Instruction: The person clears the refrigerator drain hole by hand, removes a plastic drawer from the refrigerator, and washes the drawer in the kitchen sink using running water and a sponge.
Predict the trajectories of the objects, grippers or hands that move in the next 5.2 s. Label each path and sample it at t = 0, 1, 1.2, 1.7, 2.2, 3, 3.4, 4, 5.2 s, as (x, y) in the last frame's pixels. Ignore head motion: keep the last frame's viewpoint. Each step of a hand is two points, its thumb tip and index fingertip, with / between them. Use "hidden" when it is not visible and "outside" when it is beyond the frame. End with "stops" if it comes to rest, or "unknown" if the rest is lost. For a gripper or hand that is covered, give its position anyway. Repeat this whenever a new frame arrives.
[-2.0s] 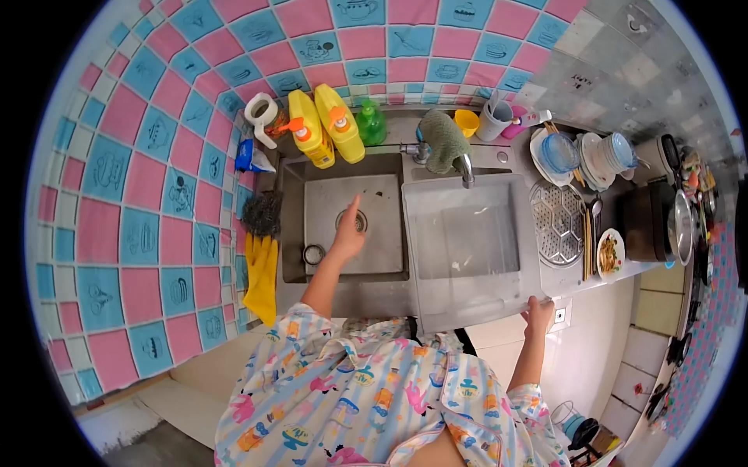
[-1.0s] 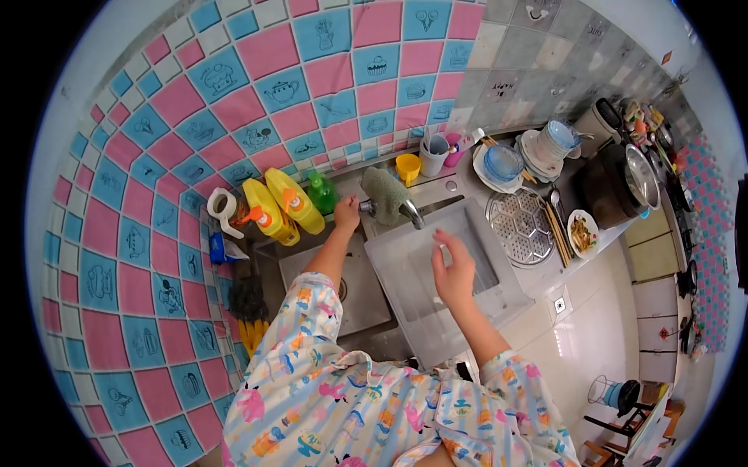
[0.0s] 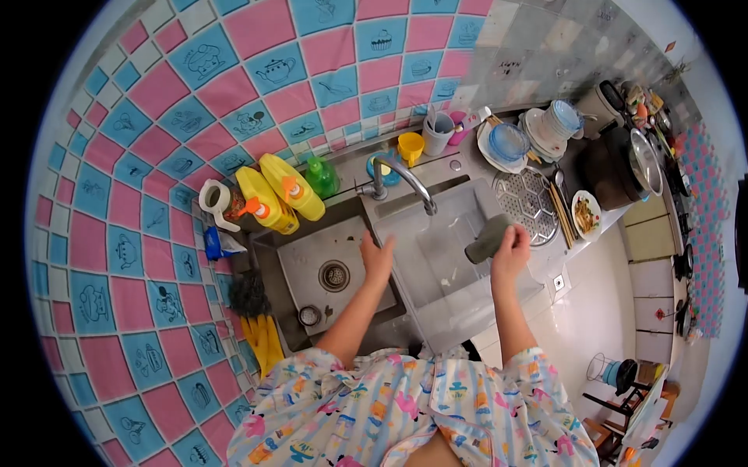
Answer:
green scouring sponge cloth: (489, 238) (418, 228) (404, 255) (427, 248) (430, 232) (405, 248) (436, 239) (441, 269) (444, 246)
left hand: (389, 235)/(373, 230) (395, 269)/(378, 243) stops
right hand: (511, 227)/(510, 227) (418, 246)/(415, 232) (412, 281)/(406, 273) (438, 270)/(436, 261) (435, 254)/(432, 241) (412, 274)/(408, 264) (441, 261)/(439, 251) (452, 288)/(447, 275) (445, 269)/(444, 259)

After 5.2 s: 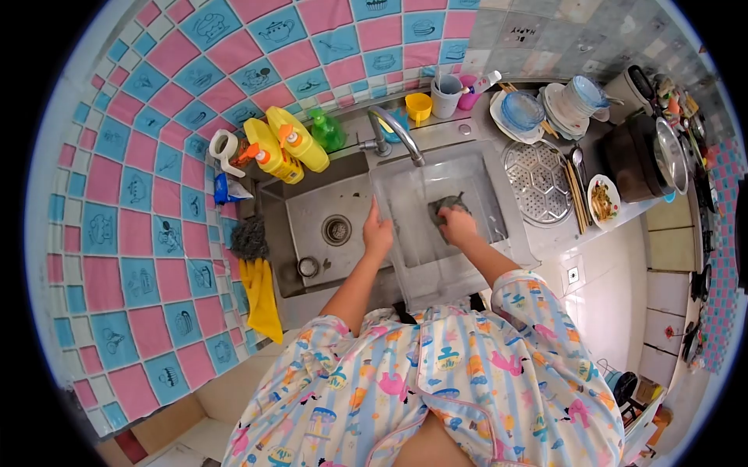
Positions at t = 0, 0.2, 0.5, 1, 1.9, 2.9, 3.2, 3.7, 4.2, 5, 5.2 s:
green scouring sponge cloth: (445, 209) (433, 235) (433, 240) (434, 227) (475, 244) (475, 230) (470, 201) (470, 199) (414, 199) (424, 210) (429, 212)
left hand: (386, 222)/(374, 197) (385, 221)/(374, 196) (386, 220)/(374, 194) (386, 220)/(374, 193) (384, 221)/(376, 196) (383, 220)/(374, 195) (382, 222)/(374, 196) (383, 221)/(375, 195) (383, 219)/(374, 195) (387, 225)/(384, 209) (385, 232)/(387, 222)
right hand: (440, 231)/(441, 221) (441, 247)/(435, 236) (440, 254)/(438, 244) (436, 240)/(440, 228) (478, 254)/(473, 252) (475, 234)/(477, 228) (468, 208)/(473, 203) (467, 206)/(472, 202) (414, 214)/(412, 207) (430, 232)/(423, 223) (429, 230)/(427, 221)

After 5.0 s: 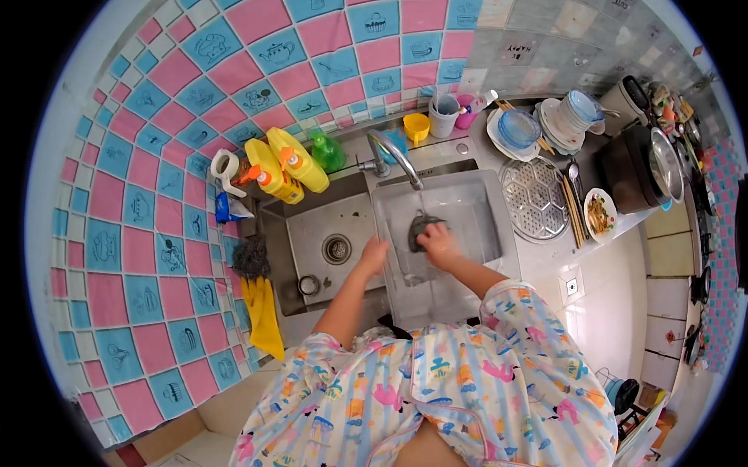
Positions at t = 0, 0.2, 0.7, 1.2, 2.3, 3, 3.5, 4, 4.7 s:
clear plastic refrigerator drawer: (445, 248) (444, 243) (408, 229) (406, 237) (400, 248) (400, 239) (416, 244) (426, 251) (474, 243)
green scouring sponge cloth: (423, 230) (428, 232) (392, 240) (416, 280) (411, 264) (414, 296) (396, 280) (414, 261) (464, 242)
left hand: (387, 246)/(383, 230) (384, 253)/(387, 242) (366, 276)/(352, 256) (375, 279)/(349, 265) (364, 271)/(332, 260) (367, 267)/(329, 252) (402, 249)/(340, 229) (406, 251)/(347, 226) (461, 268)/(402, 225)
right hand: (429, 252)/(422, 243) (428, 250)/(426, 241) (397, 262)/(387, 251) (428, 290)/(422, 289) (419, 276)/(414, 266) (418, 308)/(418, 294) (398, 293)/(395, 272) (426, 272)/(416, 252) (485, 233)/(450, 224)

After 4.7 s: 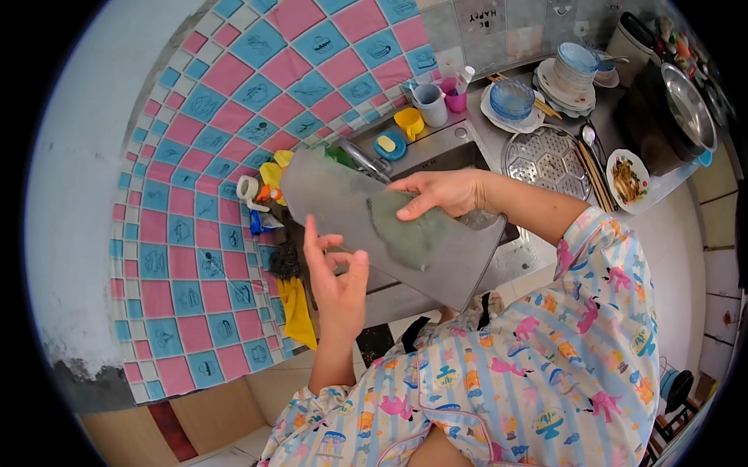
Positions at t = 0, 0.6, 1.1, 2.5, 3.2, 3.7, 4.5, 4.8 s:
clear plastic refrigerator drawer: (392, 228) (382, 256) (410, 249) (420, 233) (425, 230) (427, 233) stops
green scouring sponge cloth: (407, 228) (410, 252) (434, 267) (430, 257) (430, 257) (455, 212) (459, 204) (409, 209)
chrome faucet lever: hidden hidden hidden (351, 168) (368, 166) stops
left hand: (362, 252)/(314, 220) (325, 273)/(279, 240) (369, 284)/(355, 260) (354, 198)/(351, 192) (357, 156)/(361, 160) (370, 239)/(369, 228) stops
right hand: (400, 217)/(379, 213) (401, 264)/(389, 250) (438, 281)/(425, 266) (377, 272)/(378, 249) (387, 268)/(389, 246) (444, 220)/(448, 205) (442, 214)/(449, 195) (394, 209)/(403, 191)

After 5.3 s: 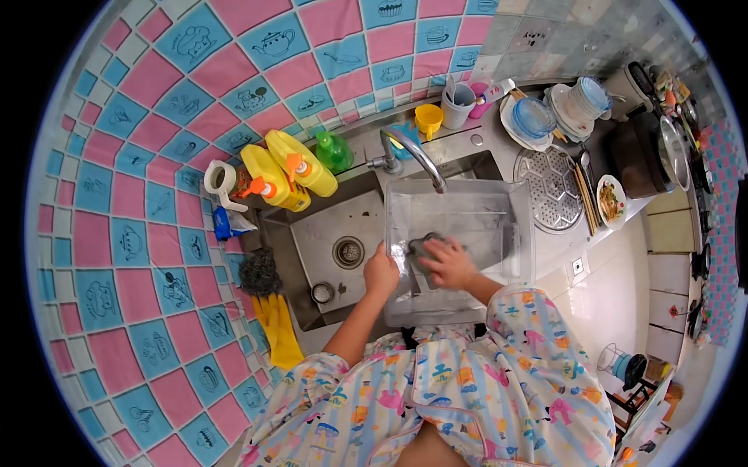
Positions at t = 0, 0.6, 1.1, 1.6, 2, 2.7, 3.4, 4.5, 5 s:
green scouring sponge cloth: (428, 251) (489, 210) (500, 196) (435, 173) (464, 208) (458, 208) (470, 227) (486, 202) (498, 261)
right hand: (436, 274)/(421, 258) (471, 222)/(472, 203) (514, 187)/(514, 192) (426, 194)/(433, 189) (494, 211)/(501, 208) (461, 217)/(464, 207) (457, 242)/(476, 222) (492, 209)/(495, 204) (503, 285)/(505, 282)

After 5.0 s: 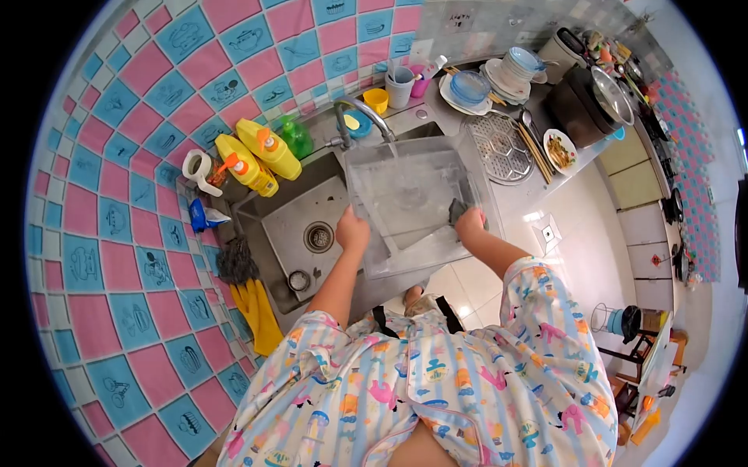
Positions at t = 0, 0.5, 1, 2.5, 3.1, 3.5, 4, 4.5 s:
green scouring sponge cloth: (459, 212) (455, 227) (380, 250) (396, 196) (397, 188) (394, 184) (419, 178) (430, 149)
left hand: (356, 219)/(353, 205) (356, 219)/(352, 204) (358, 213)/(352, 205) (402, 158)/(409, 167) (342, 133)/(337, 131) (337, 138)/(322, 127) (362, 211)/(351, 195) (363, 215)/(352, 196)
right hand: (468, 232)/(470, 230) (454, 250)/(458, 246) (368, 251)/(365, 250) (396, 206)/(399, 199) (396, 202)/(399, 197) (394, 201)/(395, 187) (421, 184)/(426, 171) (425, 138)/(432, 139)

